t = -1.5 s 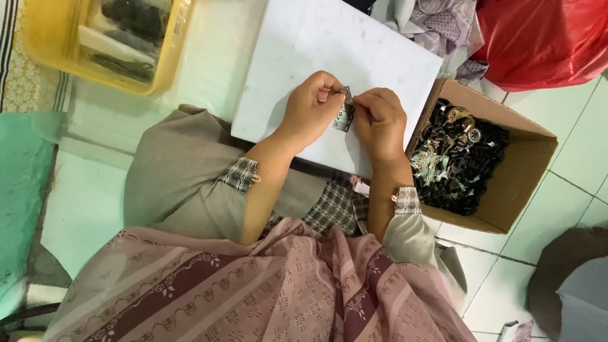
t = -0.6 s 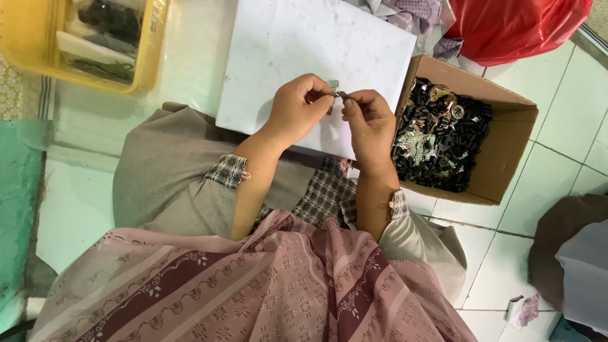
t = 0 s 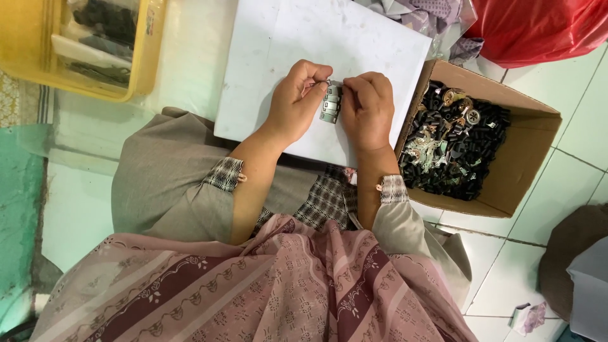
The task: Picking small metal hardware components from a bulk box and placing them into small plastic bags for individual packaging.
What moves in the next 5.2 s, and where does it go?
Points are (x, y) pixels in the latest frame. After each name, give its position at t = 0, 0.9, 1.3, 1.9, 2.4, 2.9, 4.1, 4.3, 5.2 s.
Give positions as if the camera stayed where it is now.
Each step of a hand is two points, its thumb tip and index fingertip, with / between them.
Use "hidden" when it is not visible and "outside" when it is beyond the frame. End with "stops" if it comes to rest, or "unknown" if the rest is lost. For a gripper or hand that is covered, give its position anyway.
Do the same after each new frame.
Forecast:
small silver metal plate: (333, 84) (350, 113) (347, 132) (334, 118) (336, 111) (341, 112) (343, 90) stops
left hand: (324, 89)/(326, 77) (341, 112)/(344, 113) (339, 132)/(343, 131) (323, 92)/(326, 93) (327, 108)/(332, 108) (329, 113)/(333, 108) (403, 165)/(415, 154) (401, 163)/(413, 154) (361, 196)/(366, 192)
right hand: (346, 88)/(347, 81) (357, 117)/(355, 109) (349, 137)/(351, 134) (342, 121)/(342, 123) (338, 117)/(339, 117) (345, 116)/(346, 118) (427, 153)/(428, 147) (428, 152)/(424, 150) (449, 157)/(451, 155)

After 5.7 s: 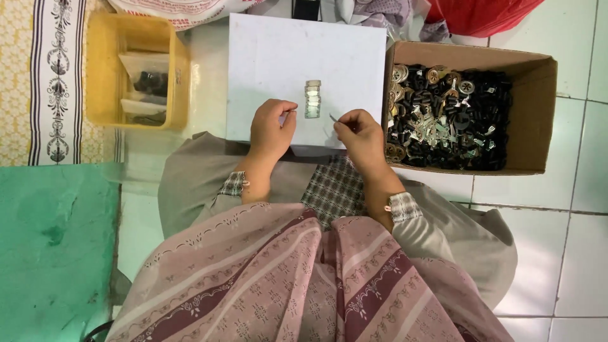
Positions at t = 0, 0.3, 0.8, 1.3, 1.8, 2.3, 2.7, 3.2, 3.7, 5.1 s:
small silver metal plate: (333, 119) (312, 117) (312, 114) (312, 109) stops
small silver metal plate: hidden hidden hidden hidden hidden hidden (441, 114) (407, 133) (325, 144) (306, 72)
left hand: (293, 112)/(296, 106) (296, 115)/(300, 110) (301, 121)/(305, 115) (328, 142)/(332, 136) (434, 134)/(440, 127) (397, 135)/(407, 125) (413, 138)/(413, 136) (414, 137)/(426, 117) (319, 148)/(323, 143) (301, 87)/(306, 73)
right hand: (338, 125)/(341, 123) (322, 121)/(325, 115) (321, 119)/(319, 112) (389, 161)/(386, 153) (442, 131)/(443, 120) (436, 136)/(442, 118) (447, 132)/(442, 129) (424, 131)/(425, 132) (337, 147)/(334, 146) (369, 118)/(367, 107)

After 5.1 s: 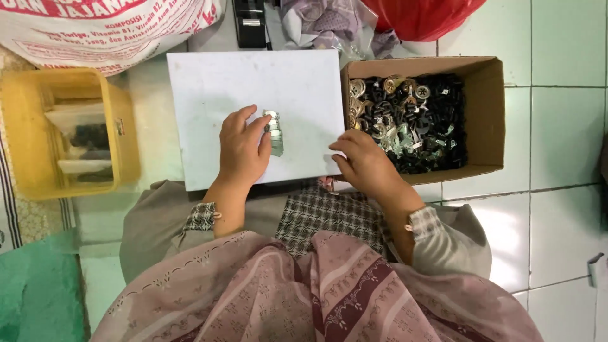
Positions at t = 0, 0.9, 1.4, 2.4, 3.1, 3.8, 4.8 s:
small silver metal plate: hidden hidden hidden (420, 149) (342, 182) (277, 154) (277, 148)
left hand: (266, 132)/(269, 118) (414, 150)/(419, 144) (386, 167)/(392, 154) (409, 155)/(409, 150) (335, 186)/(335, 179) (273, 156)/(276, 156) (273, 151)/(274, 149)
right hand: (336, 155)/(332, 145) (442, 152)/(439, 140) (415, 157)/(410, 152) (421, 154)/(415, 150) (339, 183)/(340, 176) (289, 156)/(288, 156) (290, 155)/(289, 151)

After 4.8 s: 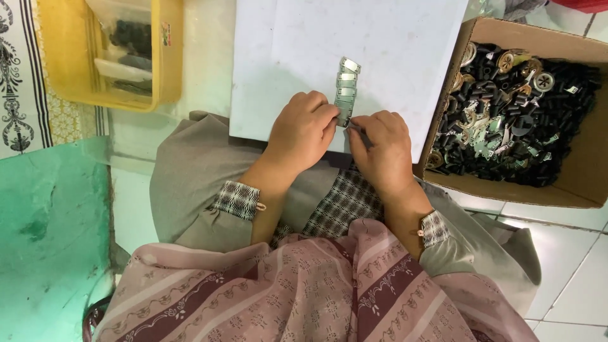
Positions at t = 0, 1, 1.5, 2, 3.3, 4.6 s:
left hand: (332, 116)/(335, 114) (332, 123)/(343, 110) (331, 125)/(341, 108) (329, 120)/(337, 104) (365, 202)/(339, 206) (196, 100)/(195, 85)
right hand: (352, 127)/(353, 122) (365, 119)/(352, 108) (368, 120)/(353, 103) (369, 115)/(358, 105) (375, 179)/(372, 177) (287, 180)/(281, 174)

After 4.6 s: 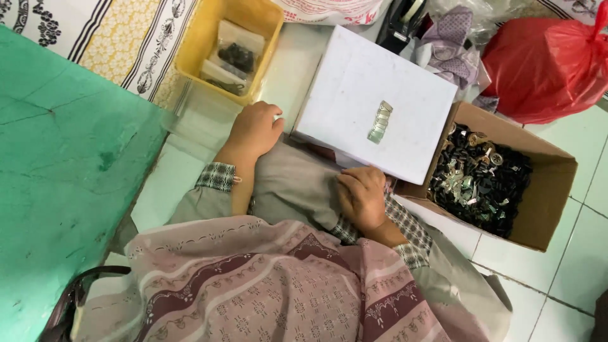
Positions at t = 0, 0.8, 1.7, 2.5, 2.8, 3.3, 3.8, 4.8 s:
small clear plastic bag: hidden hidden (404, 200) (432, 228) (424, 229) (386, 228) (345, 159) (374, 221)
small clear plastic bag: hidden hidden (379, 183) (403, 229) (319, 169) (301, 164) (272, 58) hidden
left hand: (282, 119)/(279, 112) (284, 90)/(287, 87) (350, 168)/(354, 168) (392, 221)/(394, 221) (307, 157)/(308, 153) (284, 161)/(283, 158) (250, 56)/(250, 51) (373, 227)/(363, 234)
right hand: (337, 183)/(336, 176) (289, 130)/(292, 120) (419, 205)/(421, 205) (447, 230)/(446, 230) (440, 233)/(439, 232) (396, 230)/(394, 230) (354, 164)/(351, 160) (401, 240)/(407, 231)

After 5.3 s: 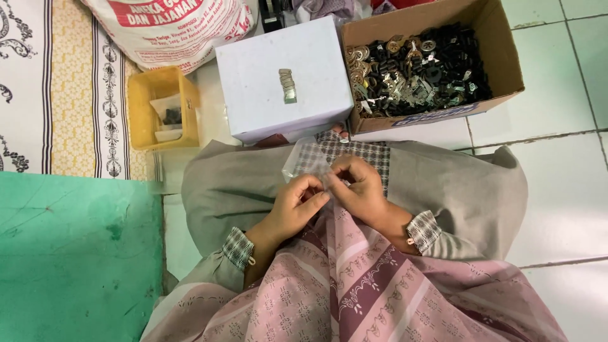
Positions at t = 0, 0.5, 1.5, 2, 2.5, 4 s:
small clear plastic bag: (309, 163) (324, 162) (323, 156) (322, 155) (326, 155) (316, 162)
left hand: (329, 193)/(324, 192) (342, 208)/(327, 194) (333, 196)/(321, 182) (335, 187)/(324, 181) (331, 193)/(324, 186) (308, 172)/(305, 169)
right hand: (326, 174)/(332, 176) (322, 181)/(336, 187) (321, 176)/(320, 173) (321, 176)/(328, 177) (323, 177)/(333, 179) (330, 169)/(336, 169)

